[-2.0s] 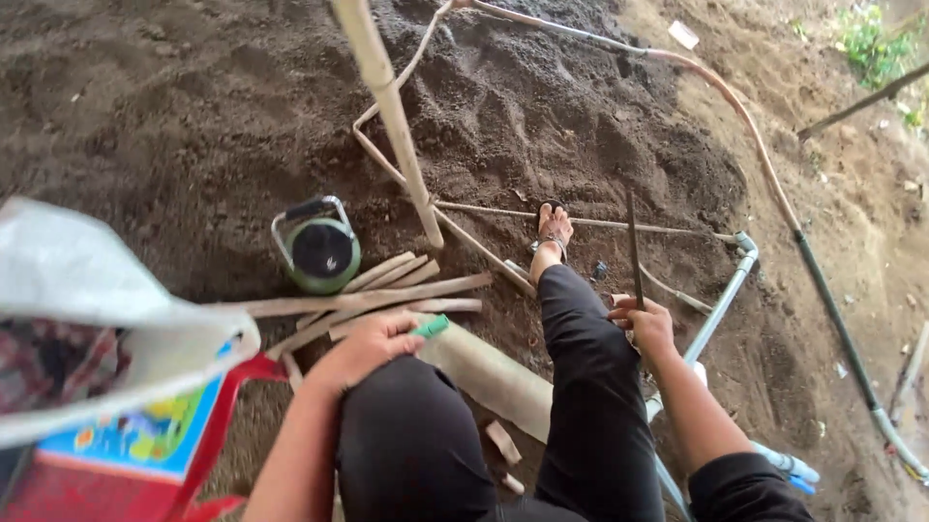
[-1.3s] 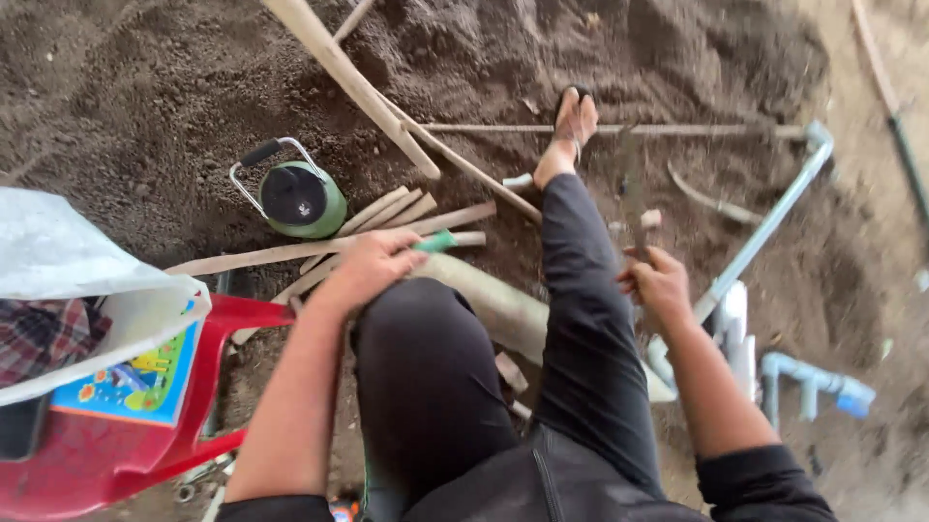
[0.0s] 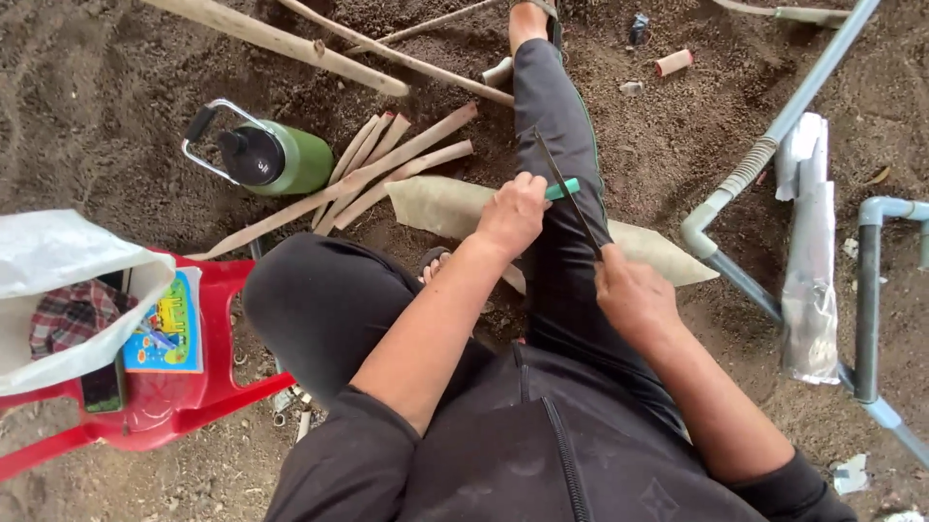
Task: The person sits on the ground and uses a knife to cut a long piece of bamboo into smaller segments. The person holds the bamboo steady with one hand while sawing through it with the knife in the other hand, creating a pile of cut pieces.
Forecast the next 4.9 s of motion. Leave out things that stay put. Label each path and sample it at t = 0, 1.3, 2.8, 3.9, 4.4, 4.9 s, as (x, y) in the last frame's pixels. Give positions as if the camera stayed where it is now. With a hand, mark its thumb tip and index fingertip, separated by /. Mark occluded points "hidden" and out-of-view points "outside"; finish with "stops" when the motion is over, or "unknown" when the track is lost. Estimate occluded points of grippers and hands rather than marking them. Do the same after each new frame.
short green pipe piece: (559, 190) (529, 190) (534, 228) stops
thin dark saw knife: (569, 196) (523, 175) (535, 231) (539, 252) (539, 253) (541, 243)
left hand: (546, 201)/(537, 197) (505, 192)/(507, 202) (522, 231)/(526, 229) (518, 231)/(520, 238) stops
right hand: (599, 266)/(610, 272) (557, 242)/(565, 243) (553, 277)/(558, 277) (562, 298)/(568, 299) (568, 308)/(572, 309) (566, 294)/(570, 295)

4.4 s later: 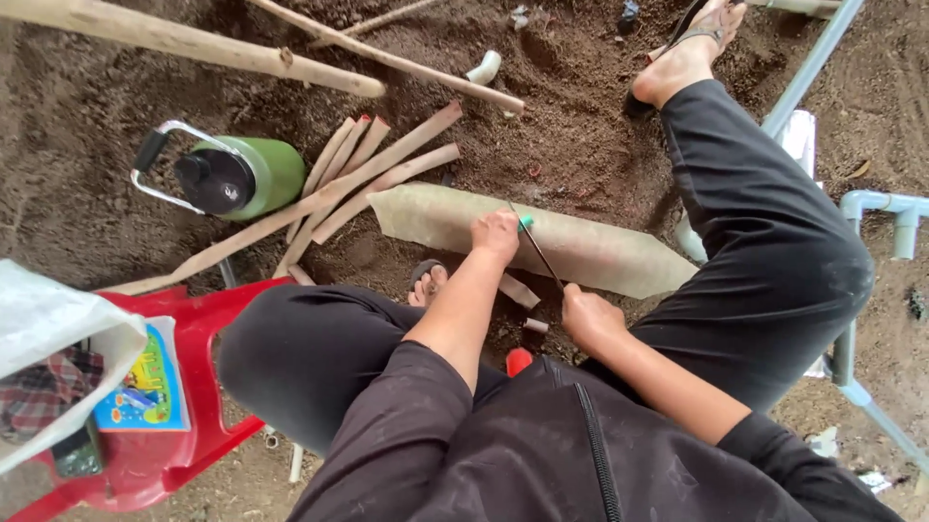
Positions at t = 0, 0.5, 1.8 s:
left hand: (508, 224)/(511, 226) (505, 221)/(504, 223) (500, 207)/(503, 213)
right hand: (571, 302)/(574, 302) (567, 288)/(571, 287) (552, 281)/(554, 283)

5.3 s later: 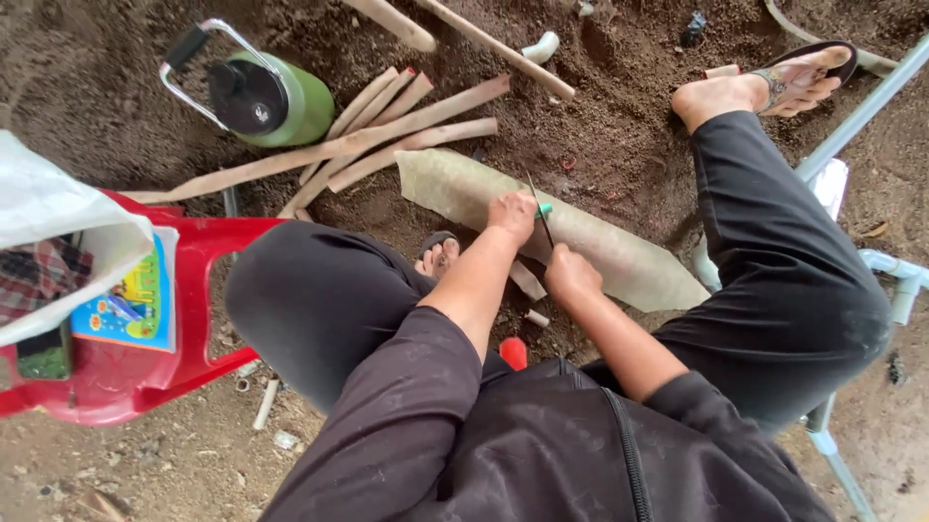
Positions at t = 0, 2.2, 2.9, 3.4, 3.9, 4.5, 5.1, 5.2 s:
short green pipe piece: (541, 210) (574, 198) (555, 190) (549, 193) (553, 201) (551, 202) (541, 204) (543, 206)
thin dark saw knife: (541, 213) (571, 220) (556, 210) (557, 225) (564, 228) (558, 231) stops
left hand: (501, 191)/(500, 192) (556, 198)/(554, 197) (537, 184)/(543, 197) (538, 188)/(536, 194) (540, 195)/(539, 194) (535, 200)/(532, 204) stops
right hand: (558, 264)/(562, 263) (580, 271)/(587, 276) (574, 265)/(580, 267) (564, 277)/(575, 286) (576, 277)/(586, 285) (568, 282)/(573, 288) (567, 285)/(572, 289) (567, 279)/(570, 280)

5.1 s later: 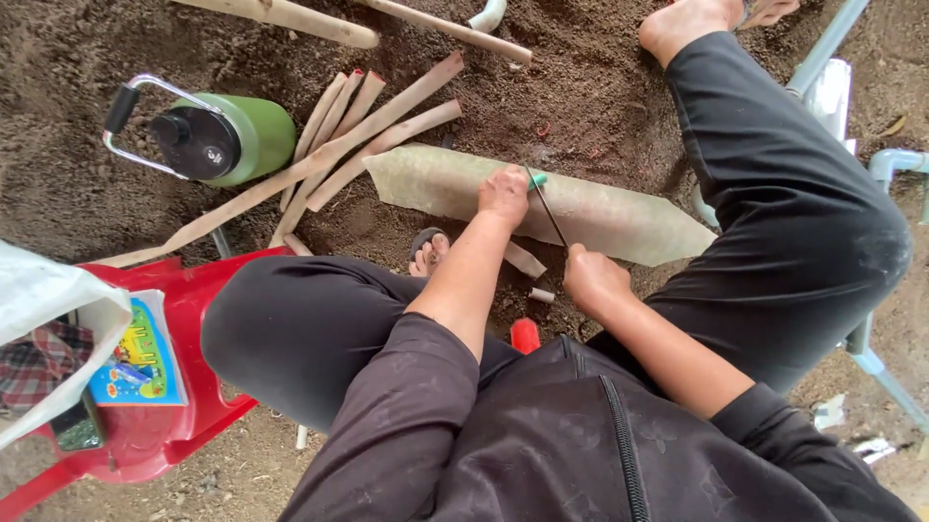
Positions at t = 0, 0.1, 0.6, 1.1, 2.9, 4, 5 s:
right hand: (571, 262)/(580, 263) (570, 256)/(575, 255) (571, 252)/(572, 252) (565, 240)/(565, 240) (562, 245)/(563, 244) (565, 255)/(571, 255) (573, 271)/(578, 272)

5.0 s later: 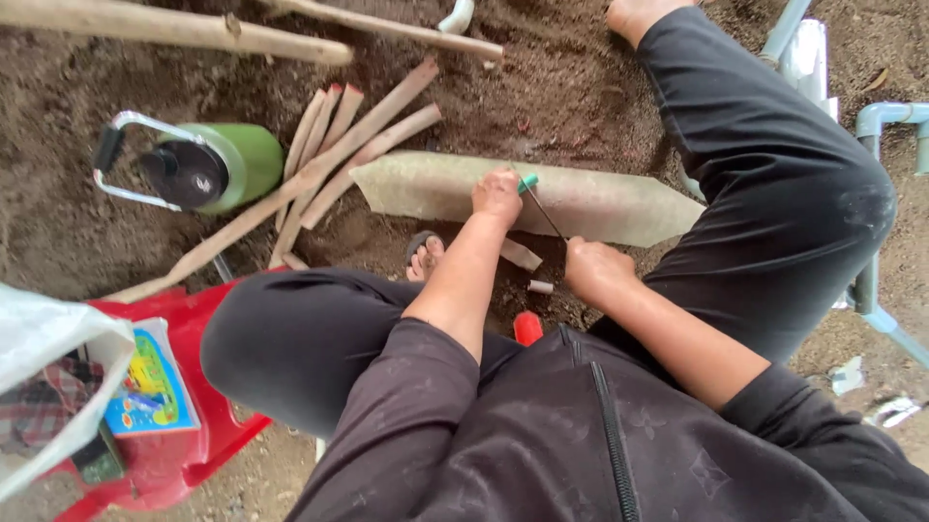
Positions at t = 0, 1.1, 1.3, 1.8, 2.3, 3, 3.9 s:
thin dark saw knife: (541, 207) (532, 183) (540, 199) (528, 173) (526, 190) stops
right hand: (571, 259)/(577, 259) (562, 230)/(565, 233) (577, 250)/(580, 252) (555, 227)/(560, 231) (555, 236)/(565, 243) stops

